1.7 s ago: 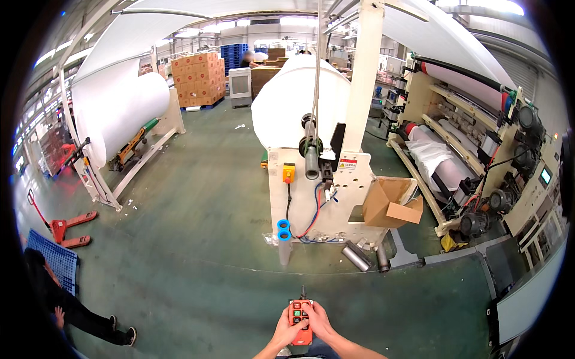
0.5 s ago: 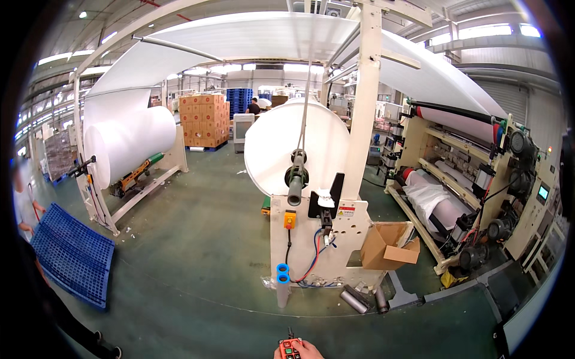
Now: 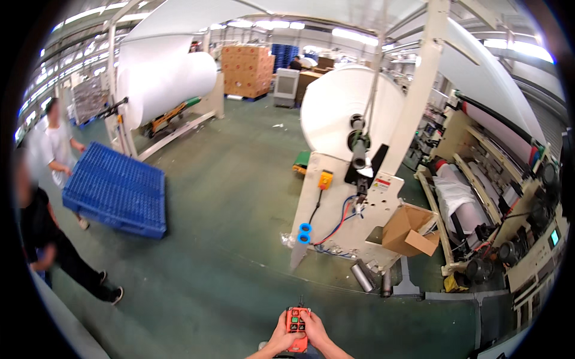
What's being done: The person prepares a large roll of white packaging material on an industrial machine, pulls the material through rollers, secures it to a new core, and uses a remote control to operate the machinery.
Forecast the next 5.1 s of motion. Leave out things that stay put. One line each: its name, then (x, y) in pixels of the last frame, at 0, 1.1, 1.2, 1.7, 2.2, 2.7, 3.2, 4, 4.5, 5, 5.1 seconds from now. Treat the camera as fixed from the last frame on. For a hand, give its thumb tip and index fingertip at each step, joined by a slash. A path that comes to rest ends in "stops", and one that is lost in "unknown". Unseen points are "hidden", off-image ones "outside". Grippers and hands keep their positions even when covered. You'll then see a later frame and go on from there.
orange remote control: (297, 328) (231, 306) (220, 298) (180, 253) (174, 237) (156, 239) (153, 241) (153, 250) (148, 248) stops
left hand: (304, 333)/(288, 311) (238, 308)/(221, 291) (228, 299)/(210, 283) (187, 254)/(175, 242) (177, 239)/(173, 226) (155, 242)/(158, 228) (151, 245)/(156, 230) (154, 254)/(158, 240) (148, 250)/(152, 237) stops
right hand: (301, 311)/(296, 313) (227, 287)/(226, 293) (216, 279)/(216, 285) (177, 236)/(181, 245) (176, 223)/(178, 231) (163, 228)/(162, 232) (156, 235)/(158, 235) (154, 240)/(157, 240) unknown

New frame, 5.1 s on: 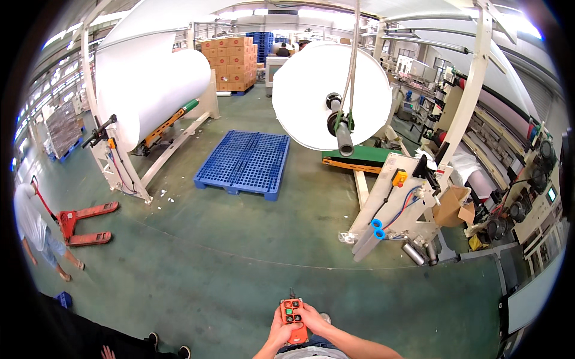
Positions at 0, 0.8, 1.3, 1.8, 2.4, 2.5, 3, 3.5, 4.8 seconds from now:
orange remote control: (294, 320) (270, 322) (235, 300) (214, 264) (219, 249) (213, 248) (188, 239) (183, 244) (177, 253)
left hand: (301, 324)/(286, 305) (276, 324)/(257, 309) (240, 300)/(223, 290) (219, 264)/(204, 254) (223, 250)/(215, 238) (216, 249)/(209, 237) (189, 241)/(188, 228) (183, 246)/(185, 234) (177, 254)/(179, 241)
right hand: (294, 310)/(289, 306) (268, 312)/(261, 310) (229, 290)/(225, 290) (211, 254)/(206, 254) (220, 239)/(217, 239) (214, 239)/(211, 238) (189, 230)/(189, 229) (184, 235)/(186, 234) (179, 244)/(180, 243)

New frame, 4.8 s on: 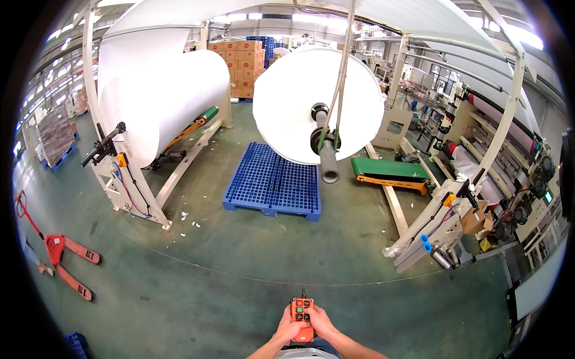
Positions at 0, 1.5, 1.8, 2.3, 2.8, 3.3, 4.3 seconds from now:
orange remote control: (303, 320) (299, 317) (301, 318) (301, 351) outside outside outside
left hand: (309, 323)/(295, 304) (305, 319)/(291, 302) (305, 322)/(289, 305) (308, 351)/(287, 339) outside/(274, 351) outside outside
right hand: (306, 309)/(300, 307) (300, 307)/(296, 304) (301, 310)/(295, 309) (298, 341)/(293, 341) (283, 358)/(276, 355) outside outside

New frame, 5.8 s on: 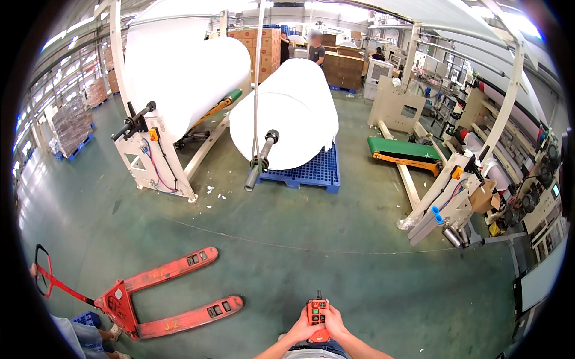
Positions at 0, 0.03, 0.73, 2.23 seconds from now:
orange remote control: (318, 320) (319, 318) (349, 277) (343, 226)
left hand: (326, 322)/(312, 303) (328, 321)/(314, 302) (291, 180)/(275, 164) (288, 141)/(289, 145)
right hand: (321, 309)/(317, 304) (323, 307)/(319, 303) (354, 267)/(350, 264) (348, 217)/(346, 217)

